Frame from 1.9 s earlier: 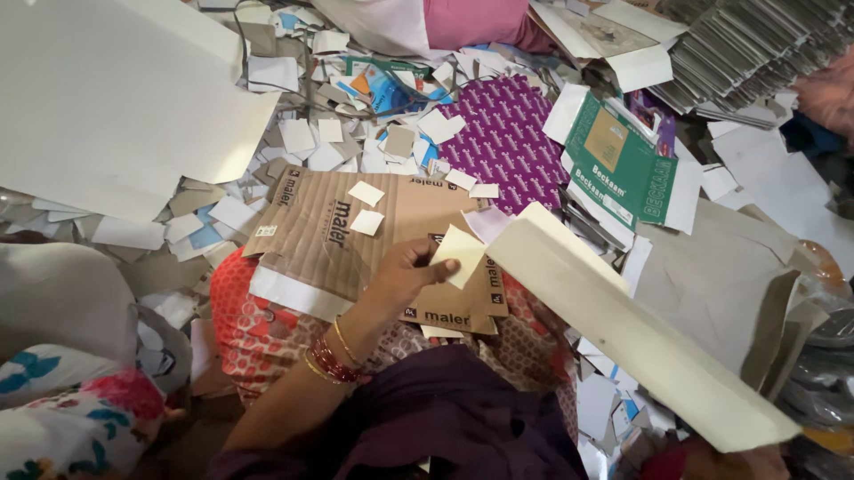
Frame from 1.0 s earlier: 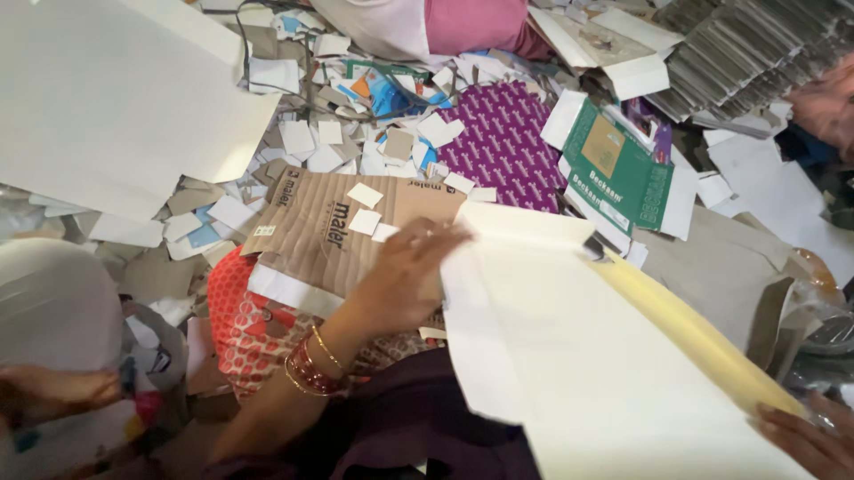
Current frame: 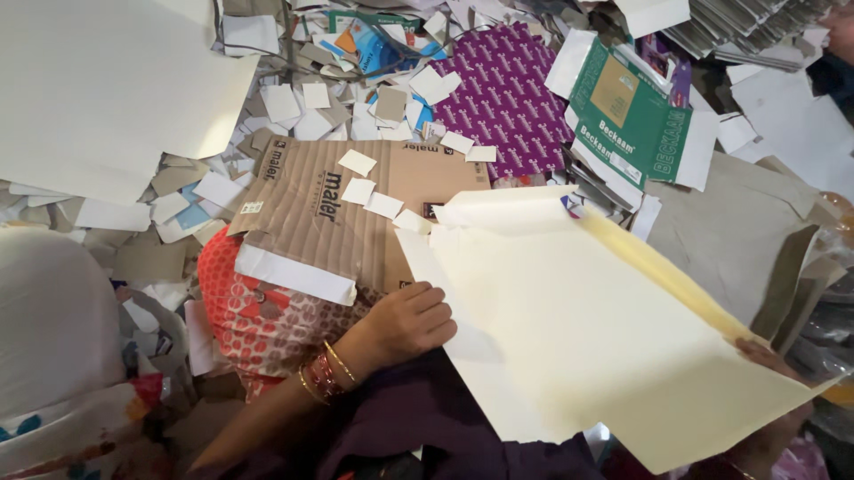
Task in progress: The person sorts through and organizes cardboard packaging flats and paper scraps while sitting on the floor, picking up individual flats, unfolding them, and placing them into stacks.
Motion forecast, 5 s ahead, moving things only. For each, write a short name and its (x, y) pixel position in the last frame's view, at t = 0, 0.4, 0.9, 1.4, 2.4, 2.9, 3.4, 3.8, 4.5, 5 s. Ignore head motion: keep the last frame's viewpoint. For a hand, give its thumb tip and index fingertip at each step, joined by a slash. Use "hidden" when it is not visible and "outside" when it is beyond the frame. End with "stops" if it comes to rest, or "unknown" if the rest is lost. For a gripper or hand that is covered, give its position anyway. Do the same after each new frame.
white and green Maravillosa carton flat: (587, 327) (550, 310) (585, 316) (495, 236) (520, 248) (503, 253) (486, 262) (547, 249) (612, 174) (526, 186)
left hand: (443, 323)/(440, 323) (451, 335)/(444, 333) (508, 336)/(496, 336) (508, 338)/(499, 333) (402, 242)/(406, 223) (423, 313)/(449, 270) (437, 326)/(464, 285) (430, 308)/(464, 240) (389, 183)/(444, 185) (376, 216)/(344, 181)
right hand: (772, 371)/(744, 351) (703, 347)/(672, 333) (751, 392)/(757, 359) (540, 389)/(539, 332) (634, 343)/(633, 329) (652, 356)/(644, 333) (624, 348)/(628, 319) (785, 355)/(785, 337) (745, 284)/(745, 275) (699, 271)/(701, 258)

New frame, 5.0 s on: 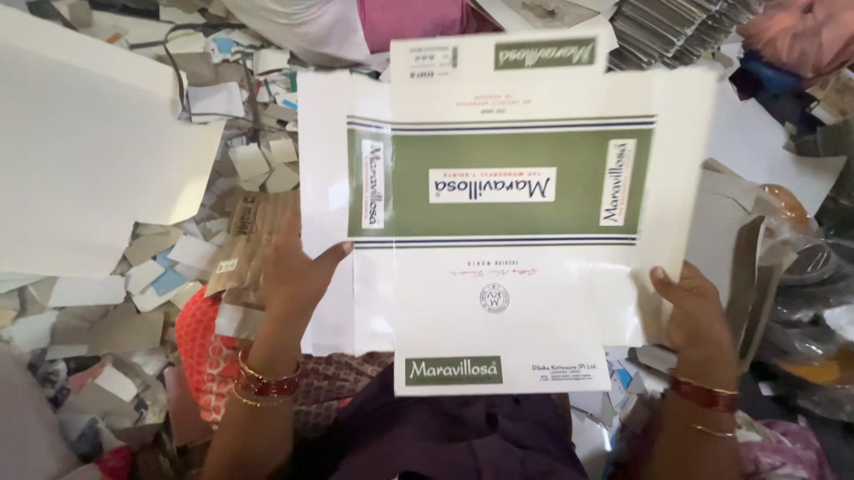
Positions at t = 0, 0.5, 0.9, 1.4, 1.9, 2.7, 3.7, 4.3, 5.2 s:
white and green Maravillosa carton flat: (494, 207) (437, 209) (437, 218) (436, 216) (434, 218) (439, 217) (440, 219) (439, 222) (425, 192)
black mobile phone: hidden outside outside outside (323, 464) outside outside hidden hidden
left hand: (352, 250)/(319, 219) (341, 236)/(316, 213) (345, 242)/(319, 221) (342, 241)/(315, 219) (342, 243)/(314, 222) (346, 243)/(317, 223) (346, 245)/(319, 226) (338, 248)/(315, 222) (328, 257)/(299, 228)
right hand: (670, 271)/(671, 258) (524, 373)/(510, 361) outside outside (362, 466)/(347, 425) outside outside outside (501, 293)/(512, 261)

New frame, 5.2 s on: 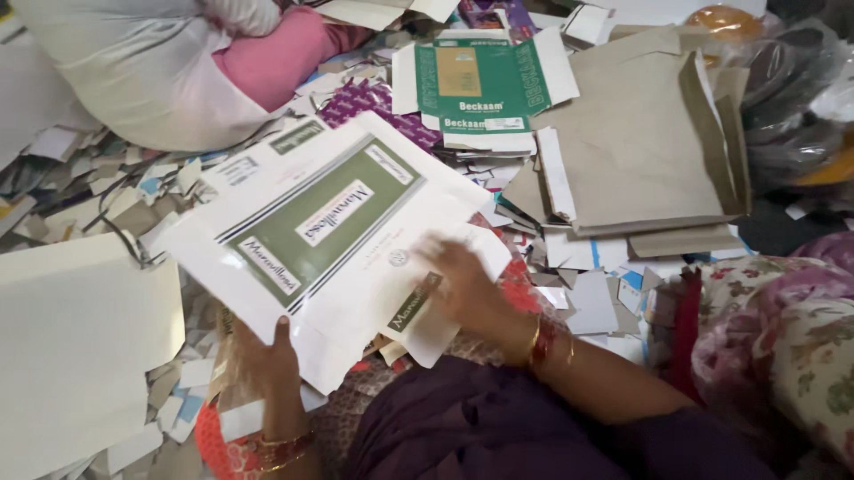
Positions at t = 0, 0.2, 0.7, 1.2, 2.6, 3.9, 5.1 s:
white and green Maravillosa carton flat: (344, 224) (328, 222) (343, 231) (341, 239) (331, 226) (343, 213) (378, 249)
left hand: (285, 319)/(248, 308) (277, 321)/(240, 312) (276, 322)/(250, 310) (273, 324)/(246, 312) (258, 335)/(233, 325) (273, 324)/(245, 314) (251, 314)/(257, 292)
right hand: (419, 286)/(415, 255) (471, 244)/(474, 226) (489, 246)/(479, 238) (510, 225)/(486, 235) (490, 228)/(473, 236) (550, 226)/(498, 223) (509, 287)/(507, 282)

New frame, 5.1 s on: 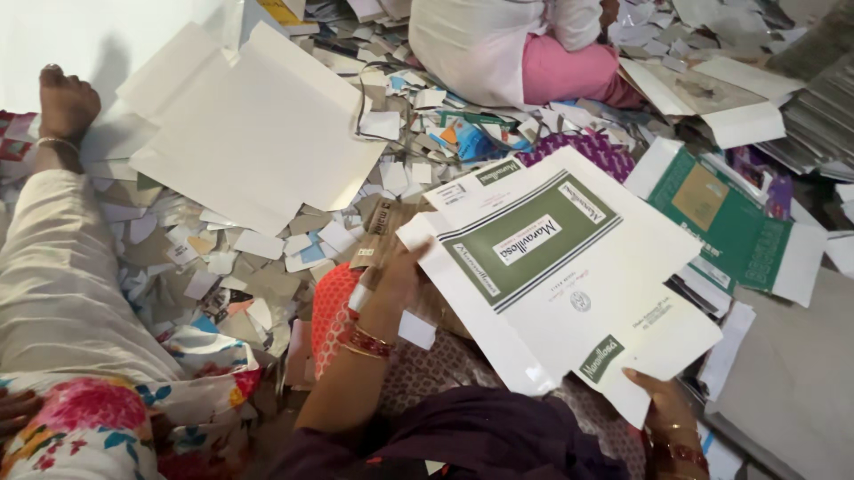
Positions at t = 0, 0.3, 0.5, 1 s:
white and green Maravillosa carton flat: (540, 256) (546, 247) (589, 213) (663, 235)
left hand: (421, 239)/(429, 225) (447, 269)/(441, 242) (447, 251)/(451, 243) (444, 206)/(448, 205)
right hand: (632, 370)/(627, 364) (637, 357)/(645, 342) (700, 352)/(711, 340) (760, 368)/(777, 357)

